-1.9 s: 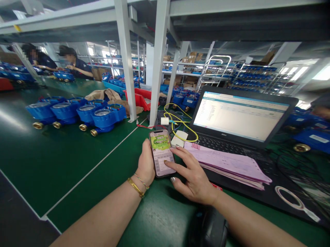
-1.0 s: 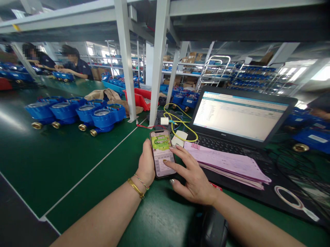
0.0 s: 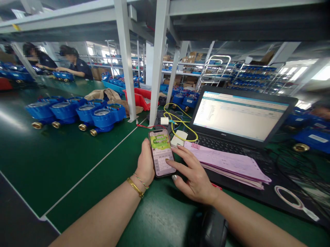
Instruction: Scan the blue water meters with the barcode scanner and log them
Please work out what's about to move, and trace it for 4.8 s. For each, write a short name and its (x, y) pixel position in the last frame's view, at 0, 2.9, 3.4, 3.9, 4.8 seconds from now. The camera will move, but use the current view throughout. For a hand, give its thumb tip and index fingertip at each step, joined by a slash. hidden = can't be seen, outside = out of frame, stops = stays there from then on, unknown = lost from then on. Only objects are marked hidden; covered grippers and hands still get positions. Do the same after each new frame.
right hand: (175, 175)/(167, 162) (179, 166)/(174, 149) (177, 167)/(174, 148) (177, 171)/(172, 150) (177, 172)/(174, 149)

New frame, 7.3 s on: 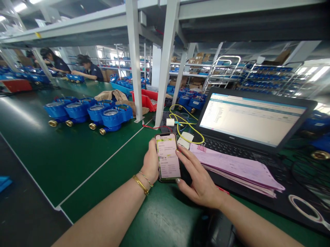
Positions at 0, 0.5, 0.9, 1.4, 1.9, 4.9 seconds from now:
smartphone: (168, 157) (168, 157) (168, 158) (165, 155) (164, 155) (164, 137)
left hand: (157, 136)/(166, 144) (158, 136)/(168, 144) (156, 136)/(164, 143) (154, 136)/(160, 145) (154, 136)/(158, 144) (134, 178)/(142, 174)
right hand: (180, 178)/(175, 152) (180, 179)/(176, 154) (180, 179)/(175, 153) (181, 182)/(169, 173) (180, 180)/(168, 165) unknown

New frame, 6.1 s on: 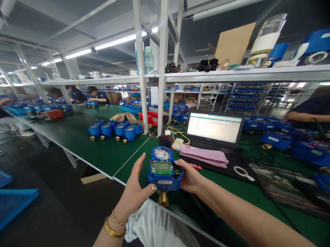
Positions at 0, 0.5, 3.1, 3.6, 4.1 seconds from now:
blue water meter with exposed circuit board: (164, 172) (154, 174) hidden (161, 163) (160, 165)
black computer mouse: (316, 194) hidden (301, 185) (292, 181) (276, 174)
left hand: (155, 184)/(144, 156) (157, 183)/(149, 167) unknown
right hand: (173, 163)/(166, 168) (163, 162)/(163, 169) (296, 184)/(298, 178) unknown

